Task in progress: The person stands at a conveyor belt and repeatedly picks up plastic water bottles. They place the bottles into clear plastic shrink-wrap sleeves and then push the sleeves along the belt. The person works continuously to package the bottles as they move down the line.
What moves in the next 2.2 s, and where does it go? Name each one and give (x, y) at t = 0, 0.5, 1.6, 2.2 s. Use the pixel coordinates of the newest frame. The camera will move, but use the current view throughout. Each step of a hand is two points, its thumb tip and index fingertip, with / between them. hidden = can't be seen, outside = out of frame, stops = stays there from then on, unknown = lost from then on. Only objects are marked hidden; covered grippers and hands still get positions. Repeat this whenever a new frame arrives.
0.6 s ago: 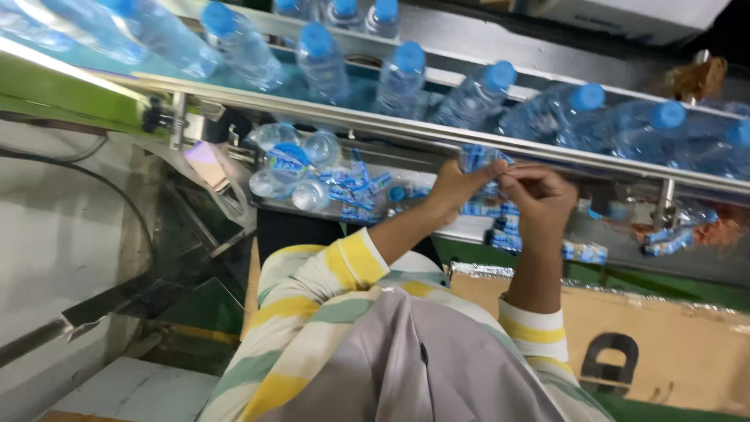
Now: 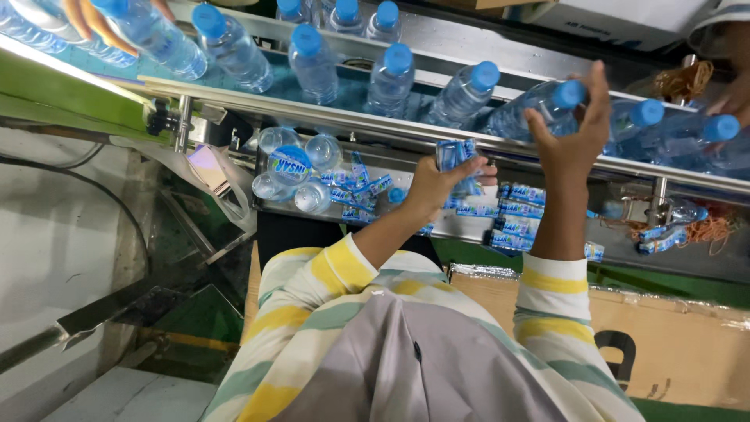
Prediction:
bundle of blue plastic label sleeves: (458, 164) (460, 167) (446, 166) (429, 171)
left hand: (481, 162)/(485, 163) (476, 159)/(471, 170) (469, 161)/(467, 164) (439, 156)/(454, 173)
right hand: (528, 108)/(598, 69) (481, 167)/(496, 161) (526, 126)/(610, 111) (488, 82)/(492, 80)

